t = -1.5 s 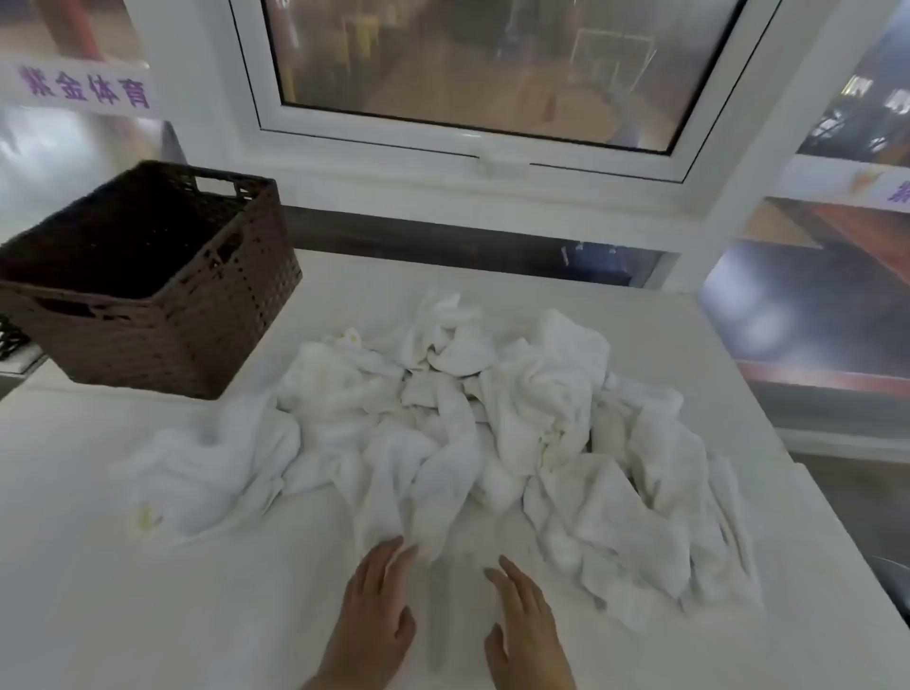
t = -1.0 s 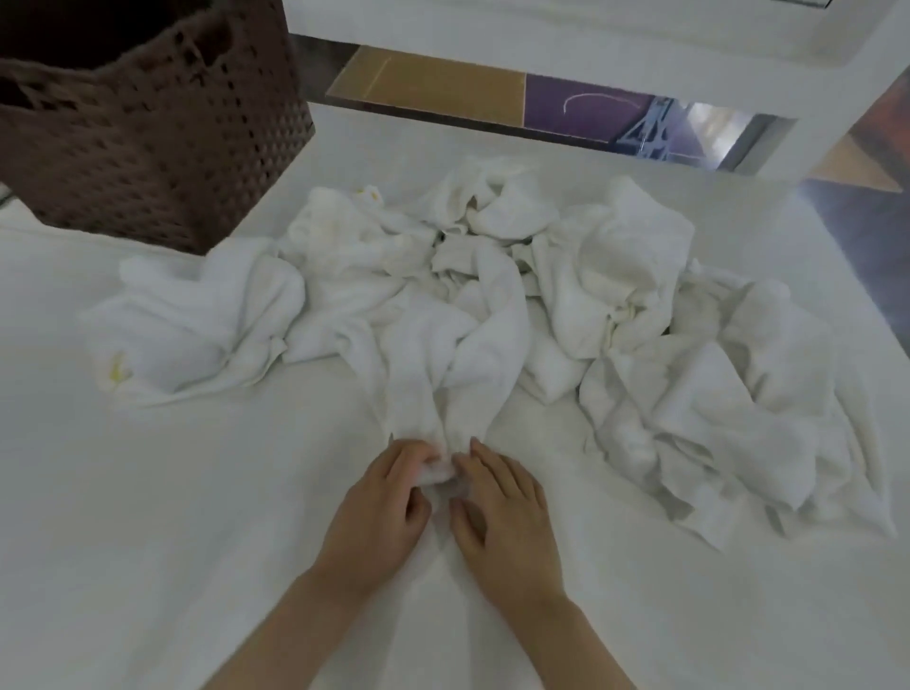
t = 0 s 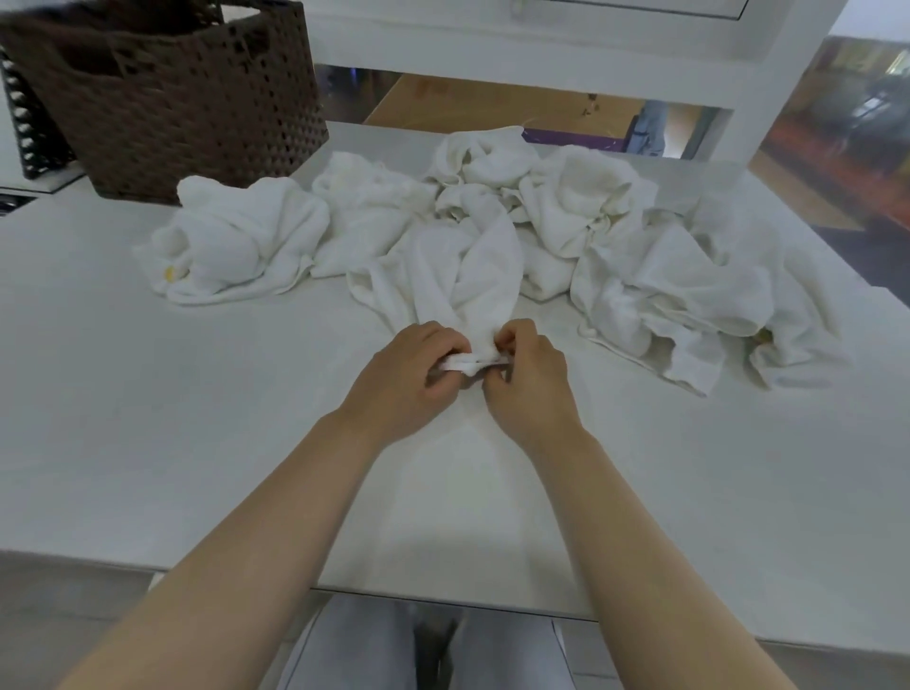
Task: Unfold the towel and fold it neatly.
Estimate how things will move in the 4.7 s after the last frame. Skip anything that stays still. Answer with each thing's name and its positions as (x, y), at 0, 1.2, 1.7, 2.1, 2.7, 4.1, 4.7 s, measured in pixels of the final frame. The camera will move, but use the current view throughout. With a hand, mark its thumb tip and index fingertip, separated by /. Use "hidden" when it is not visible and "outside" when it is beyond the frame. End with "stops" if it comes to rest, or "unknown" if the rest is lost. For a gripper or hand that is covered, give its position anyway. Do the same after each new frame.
plain white towel: (448, 282) (444, 286) (443, 279) (453, 292) (423, 297) (455, 305) (478, 311)
left hand: (459, 369)/(467, 362) (440, 331)/(454, 335) (317, 256)/(333, 256) (368, 313)/(376, 262) (461, 345)/(463, 343) (448, 338)/(447, 314) (431, 292)/(437, 289)
right hand: (497, 372)/(498, 349) (502, 345)/(498, 351) (576, 327)/(570, 317) (544, 323)/(525, 307) (493, 338)/(489, 337) (589, 262)/(569, 239) (435, 335)/(444, 312)

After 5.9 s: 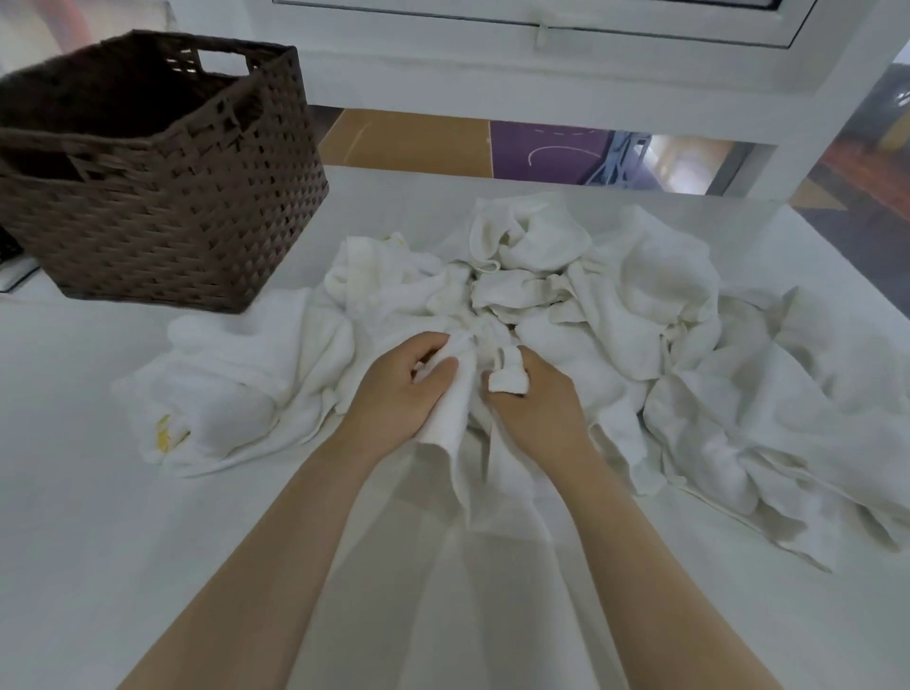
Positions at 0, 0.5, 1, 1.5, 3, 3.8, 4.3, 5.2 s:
plain white towel: (476, 405) (510, 399) (527, 384) (552, 402) (477, 432) (501, 400) (599, 474) outside
left hand: (455, 356)/(463, 340) (445, 329)/(432, 289) (525, 326)/(513, 335) (518, 425)/(517, 415) (293, 331)/(313, 315) outside (270, 155)/(298, 182) outside
right hand: (491, 373)/(506, 390) (555, 302)/(582, 307) (542, 333)/(549, 335) (521, 447)/(523, 442) (703, 280)/(686, 272) outside outside outside

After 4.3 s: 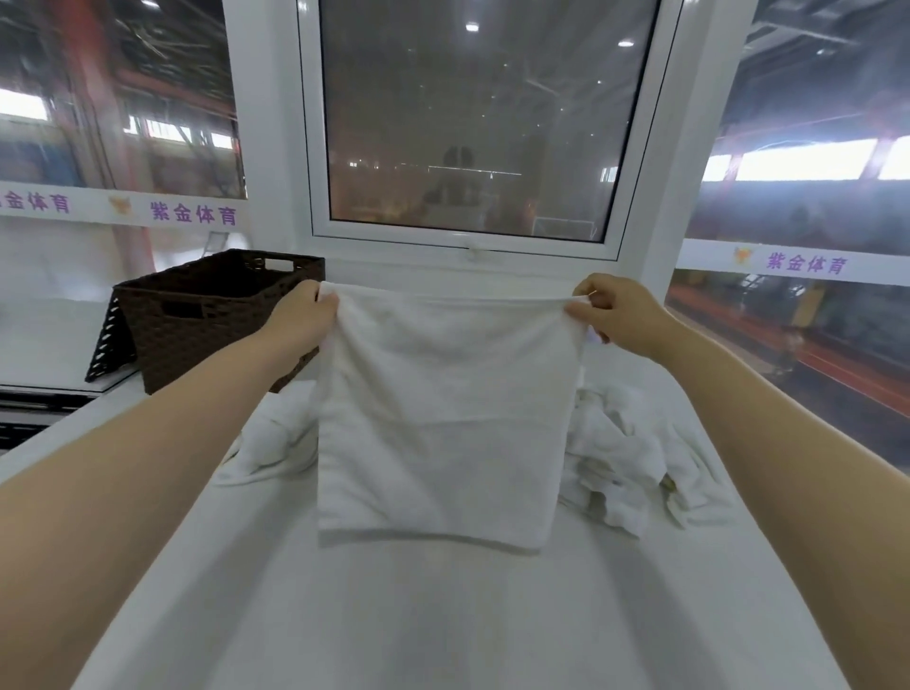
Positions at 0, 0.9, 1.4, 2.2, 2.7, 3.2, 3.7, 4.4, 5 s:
plain white towel: (448, 413) (468, 576) (451, 576) (460, 549) (453, 544) (459, 548) (446, 546) (441, 532) (461, 538)
left hand: (331, 293)/(335, 304) (351, 526)/(339, 538) (319, 510)/(329, 520) (365, 475)/(361, 480) (443, 538)/(439, 501) (392, 531)/(394, 492) (573, 647)/(580, 616) (549, 563)/(547, 541) (568, 626)/(594, 573)
right hand: (574, 304)/(581, 309) (624, 573)/(616, 570) (577, 527)/(563, 530) (561, 505)/(561, 507) (472, 551)/(475, 513) (563, 532)/(544, 511) (549, 519)/(578, 521) (554, 512)/(565, 521) (564, 495)/(564, 501)

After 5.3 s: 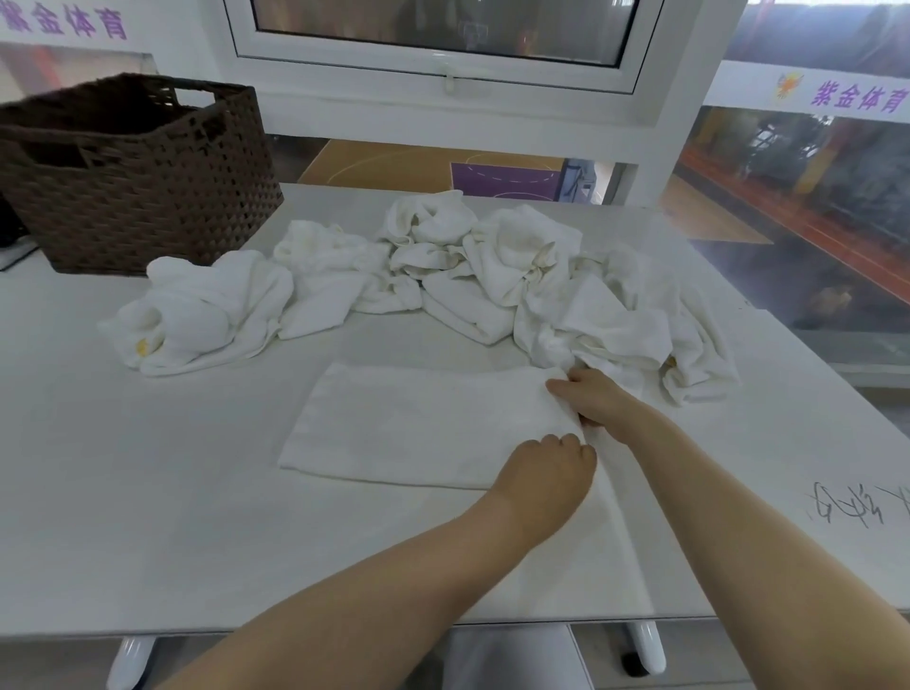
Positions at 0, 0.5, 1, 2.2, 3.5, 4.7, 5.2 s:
plain white towel: (434, 424) (405, 427) (352, 439) (346, 433) (5, 441) outside outside
white towel with yellow lettering: (202, 313) (202, 313) (202, 313) (202, 313) (202, 313) (185, 308) (208, 346)
left hand: (534, 522)/(551, 496) (480, 407)/(473, 418) (304, 466)/(283, 484) (325, 438)/(331, 406) outside outside (146, 475)/(149, 434)
right hand: (549, 381)/(554, 396) (473, 322)/(484, 329) (324, 356)/(335, 347) (362, 423)/(376, 386) (16, 470)/(49, 415) (199, 347)/(228, 303) (253, 391)/(259, 351)

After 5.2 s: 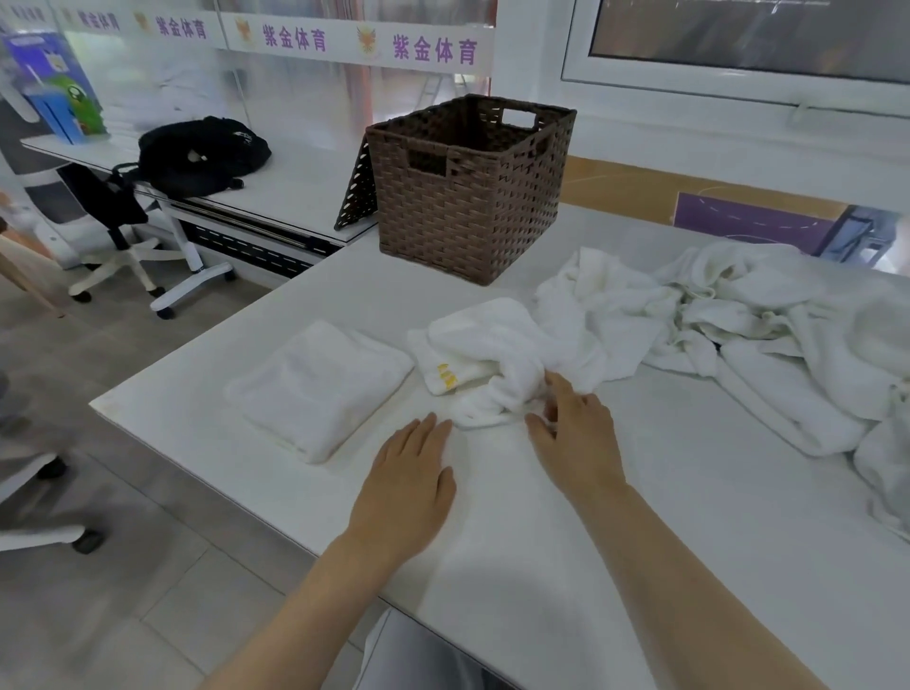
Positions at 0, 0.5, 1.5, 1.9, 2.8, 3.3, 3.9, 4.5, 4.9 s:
white towel with yellow lettering: (500, 359) (627, 498) (692, 541) (666, 532) (693, 560) (678, 552) (667, 562) (685, 572) (695, 578)
left hand: (443, 469)/(443, 426) (515, 480)/(502, 429) (540, 508)/(557, 478) (535, 491)/(546, 460) (560, 496)/(581, 500) (550, 489)/(545, 471) (559, 496)/(542, 484) (559, 500)/(554, 483) (560, 497)/(542, 488)
right hand: (531, 416)/(545, 378) (712, 558)/(699, 526) (891, 627)/(890, 580) (749, 454)/(706, 423) (666, 440)/(664, 419) (636, 450)/(647, 438) (569, 462)/(552, 458) (567, 470)/(542, 451) (717, 454)/(675, 454)

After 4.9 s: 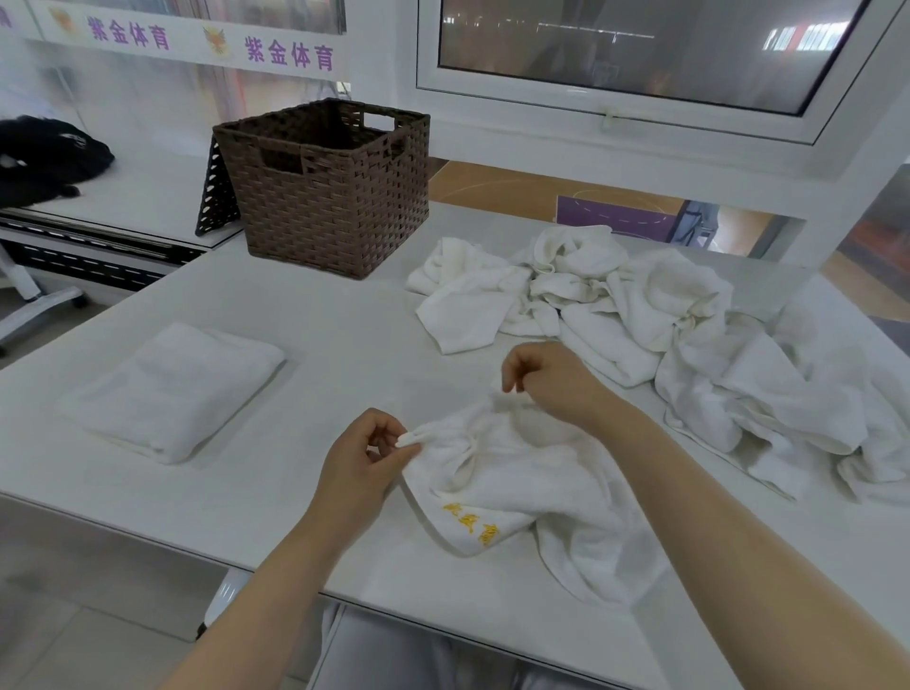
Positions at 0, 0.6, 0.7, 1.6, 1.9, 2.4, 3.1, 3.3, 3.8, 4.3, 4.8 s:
white towel with yellow lettering: (529, 487) (538, 484) (545, 486) (600, 242) (575, 243) (528, 312) (557, 391) (575, 310) (566, 431) (546, 481) (542, 451)
left hand: (420, 445)/(404, 441) (416, 443)/(402, 441) (414, 440)/(402, 435) (412, 63)/(406, 61) (382, 49)/(385, 37) (370, 78)/(372, 86) (431, 175)/(442, 176) (421, 130)/(430, 121) (403, 372)/(407, 378) (399, 387)/(402, 395) (429, 357)/(421, 371)
right hand: (539, 387)/(505, 390) (543, 434)/(554, 437) (552, 441)/(582, 438) outside/(887, 103) (871, 102)/(857, 118) (821, 151)/(817, 166) (809, 293)/(820, 290) (820, 220)/(810, 179) (753, 513)/(768, 492) (696, 447)/(706, 452) (670, 401)/(664, 411)

